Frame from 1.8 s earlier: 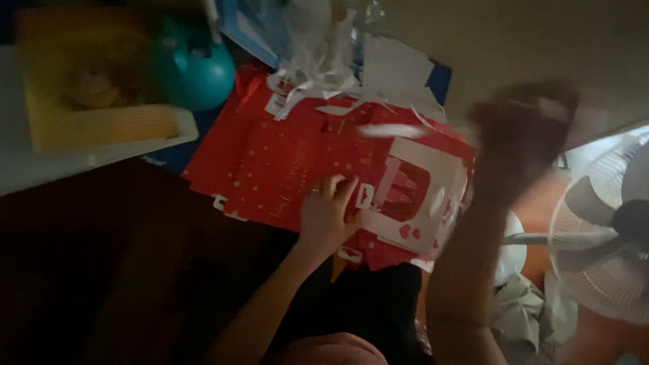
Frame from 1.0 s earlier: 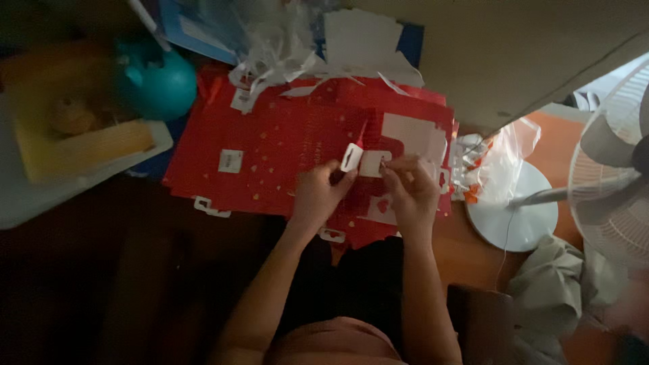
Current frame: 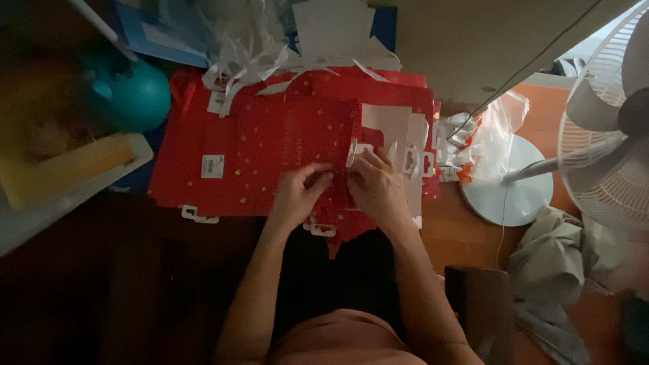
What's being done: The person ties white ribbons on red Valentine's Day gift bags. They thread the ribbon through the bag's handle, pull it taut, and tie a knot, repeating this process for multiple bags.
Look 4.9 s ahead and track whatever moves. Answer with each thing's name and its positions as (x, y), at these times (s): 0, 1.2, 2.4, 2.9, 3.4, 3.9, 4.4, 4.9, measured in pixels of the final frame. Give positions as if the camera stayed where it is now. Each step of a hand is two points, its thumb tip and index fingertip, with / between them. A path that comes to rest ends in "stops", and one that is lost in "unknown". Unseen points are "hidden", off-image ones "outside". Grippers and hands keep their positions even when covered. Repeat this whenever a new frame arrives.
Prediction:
white ribbon: (390, 154) (314, 163) (289, 164) (273, 148) (284, 169) (291, 188) (323, 195) (321, 196)
left hand: (332, 174)/(333, 169) (333, 170)/(331, 167) (298, 157)/(307, 156) (272, 151)/(292, 158) (216, 147)/(229, 137) (236, 135)/(245, 136) (334, 136)/(334, 142) (330, 135)/(332, 136)
right hand: (352, 172)/(350, 169) (353, 172)/(350, 169) (352, 176)/(347, 165) (348, 167)/(356, 165) (363, 165)/(367, 165) (361, 172)/(367, 134) (360, 174)/(362, 132) (360, 176)/(359, 134)

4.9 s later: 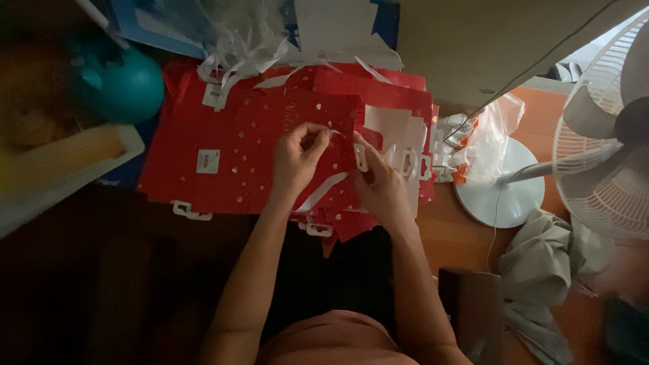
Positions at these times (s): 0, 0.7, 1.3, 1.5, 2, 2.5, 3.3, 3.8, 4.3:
red Valentine's gift bag: (296, 152) (290, 154) (292, 161) (298, 163) (302, 164) (303, 168) (299, 168) stops
white ribbon: (316, 195) (318, 191) (313, 197) (308, 196) (317, 184) (301, 180) (329, 185) (324, 189) (331, 185)
left hand: (328, 133)/(330, 134) (335, 136)/(328, 140) (335, 149)/(334, 155) (330, 150)/(329, 144) (333, 152)/(332, 146) (284, 140)/(292, 132) (308, 148)/(315, 136) (319, 150)/(324, 143) (322, 153)/(328, 144)
right hand: (357, 176)/(357, 133) (368, 173)/(355, 136) (353, 152)/(349, 136) (358, 151)/(354, 141) (374, 138)/(367, 121) (370, 157)/(368, 143) (374, 138)/(367, 130) (359, 142)/(359, 118) (376, 138)/(375, 136)

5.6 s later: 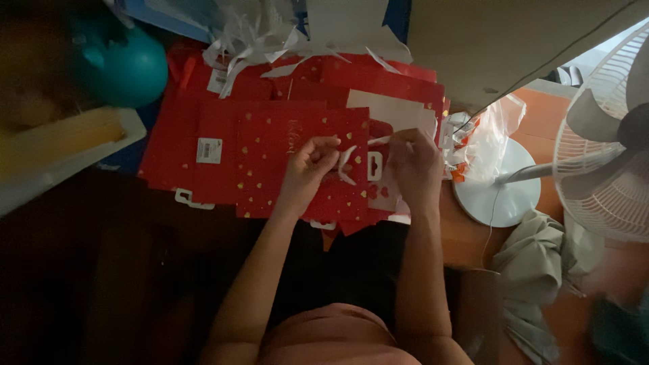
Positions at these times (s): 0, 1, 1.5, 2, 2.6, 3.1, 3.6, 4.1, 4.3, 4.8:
red Valentine's gift bag: (300, 163) (289, 159) (293, 148) (312, 155) (298, 149) (295, 150) (291, 147) (291, 155) stops
white ribbon: (343, 165) (364, 132) hidden hidden (331, 148) (331, 148) hidden hidden hidden hidden
left hand: (334, 151)/(338, 144) (352, 173)/(340, 142) (323, 185)/(323, 148) (325, 197)/(331, 165) (311, 183)/(312, 154) (315, 184)/(317, 166) (300, 254)/(301, 242) (375, 186)/(345, 138) (365, 177)/(344, 137) (372, 181)/(347, 140)
right hand: (398, 142)/(397, 140) (415, 133)/(408, 100) (350, 158)/(321, 149) (330, 198)/(329, 173) (344, 190)/(348, 164) (372, 188)/(392, 125) (399, 172)/(388, 158) (385, 147)/(386, 144) (329, 101)/(329, 91) (270, 67)/(270, 67)

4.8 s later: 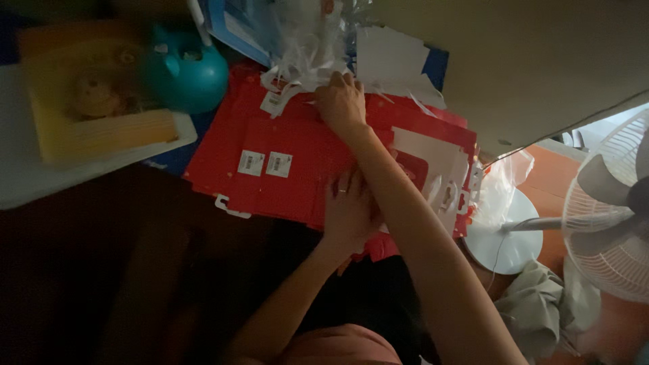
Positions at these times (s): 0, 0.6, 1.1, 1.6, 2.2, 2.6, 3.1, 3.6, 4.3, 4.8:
white ribbon: (324, 98) (444, 133) (437, 183) (429, 193) (427, 193) (348, 182) (425, 192) (424, 192) (334, 182) (308, 163)
left hand: (393, 211)/(373, 169) (384, 205)/(370, 165) (368, 197)/(349, 169) (354, 193)/(348, 198) (357, 192)/(355, 189) (335, 174)/(335, 172) (355, 187)/(351, 184) (354, 184)/(350, 181) (348, 183)/(341, 172) (310, 163)/(301, 149)
right hand: (313, 92)/(313, 92) (501, 120)/(498, 122) (395, 188)/(396, 183) (367, 196)/(372, 191) (375, 194)/(376, 187) (372, 192)/(370, 180) (374, 193)/(370, 181) (373, 194)/(367, 181) (375, 196)/(372, 182) (375, 189)/(375, 193)

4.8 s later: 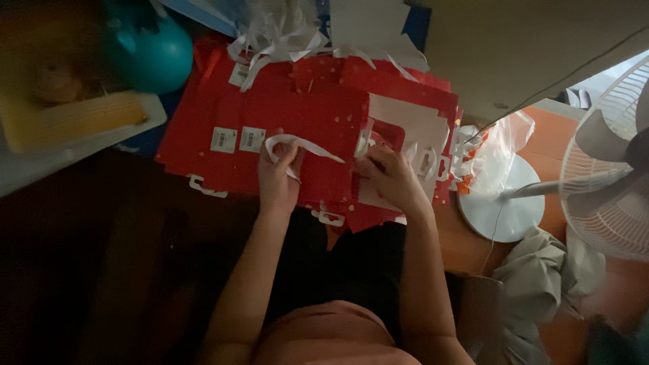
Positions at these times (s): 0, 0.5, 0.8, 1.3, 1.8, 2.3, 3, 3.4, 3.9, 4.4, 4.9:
white ribbon: (289, 140) (288, 142) (271, 144) (291, 178) (315, 149) (306, 145) (356, 157) (309, 148) (290, 164) (327, 159) (329, 160)
left hand: (291, 139)/(282, 126) (264, 135)/(244, 117) (203, 130)/(205, 132) (230, 123)/(227, 116) (352, 182)/(336, 157) (355, 161)/(345, 147) (336, 154)/(335, 130) (290, 157)/(278, 118) (265, 158)/(241, 123) (339, 132)/(341, 127) (341, 130)/(339, 123)
right hand: (359, 162)/(360, 166) (359, 157)/(367, 164) (358, 157)/(365, 166) (359, 156)/(364, 159) (359, 157)/(361, 156) (359, 158)/(364, 155) (357, 157)/(361, 162) (355, 156)/(361, 161) (356, 157)/(362, 162) (356, 159)/(364, 132) (356, 160)/(363, 129)

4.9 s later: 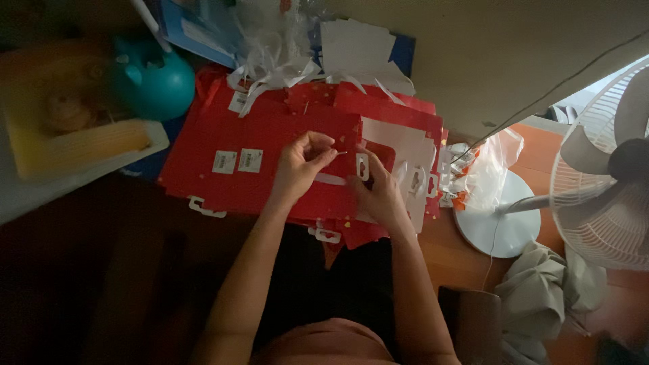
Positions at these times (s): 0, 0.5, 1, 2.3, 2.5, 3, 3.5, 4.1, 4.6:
white ribbon: (324, 178) (328, 180) (282, 172) (332, 166) (303, 172) (299, 173) (300, 175) (311, 166) (311, 179)
left hand: (336, 150)/(333, 144) (334, 148)/(328, 138) (338, 149)/(335, 137) (331, 165)/(327, 159) (303, 141)/(306, 137) (296, 134)/(304, 126) (297, 142)/(307, 131) (296, 138)/(303, 123) (292, 139)/(303, 124)
right hand: (351, 178)/(357, 148) (349, 179)/(358, 141) (349, 178)/(355, 143) (373, 163)/(359, 149) (373, 164)/(359, 149) (384, 143)/(376, 141) (371, 150)/(368, 146) (368, 162)/(360, 153) (380, 148)/(376, 148)

